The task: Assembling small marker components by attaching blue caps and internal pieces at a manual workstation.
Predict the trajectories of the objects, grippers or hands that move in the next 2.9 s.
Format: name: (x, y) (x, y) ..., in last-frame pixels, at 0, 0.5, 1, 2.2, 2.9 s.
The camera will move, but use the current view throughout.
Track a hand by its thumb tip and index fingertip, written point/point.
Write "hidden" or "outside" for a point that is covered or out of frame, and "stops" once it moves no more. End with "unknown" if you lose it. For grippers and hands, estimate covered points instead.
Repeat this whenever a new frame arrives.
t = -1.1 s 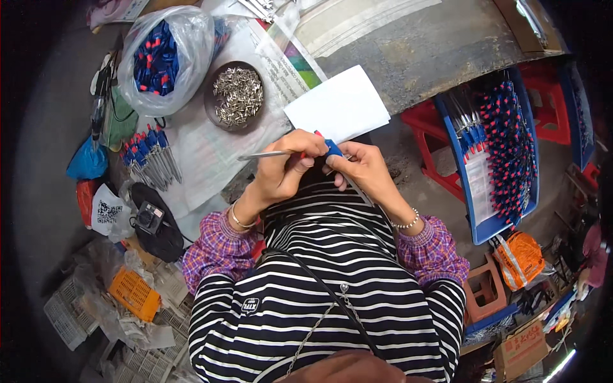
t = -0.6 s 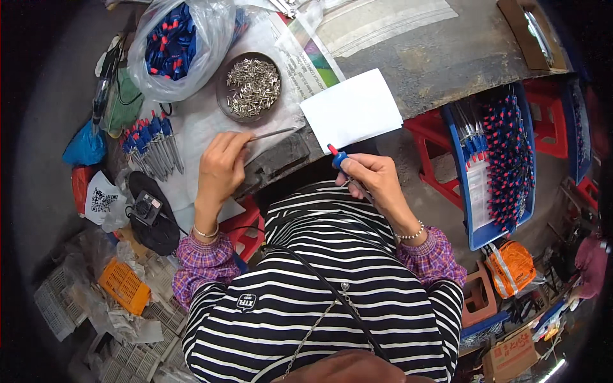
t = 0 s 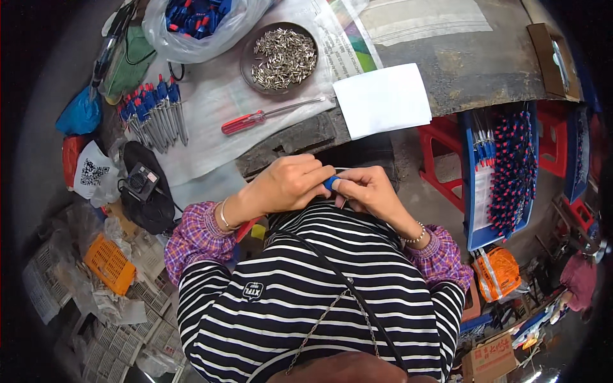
metal piece with blue cap and red tip: (334, 185) (327, 181) (303, 167) (158, 106) hidden
left hand: (326, 192)/(333, 172) (321, 192)/(329, 171) (296, 174)/(297, 150) (161, 104)/(157, 86) (244, 133)/(246, 121)
right hand: (336, 184)/(329, 188) (328, 181)/(323, 187) (327, 186)/(319, 145) (378, 24)/(373, 9) outside

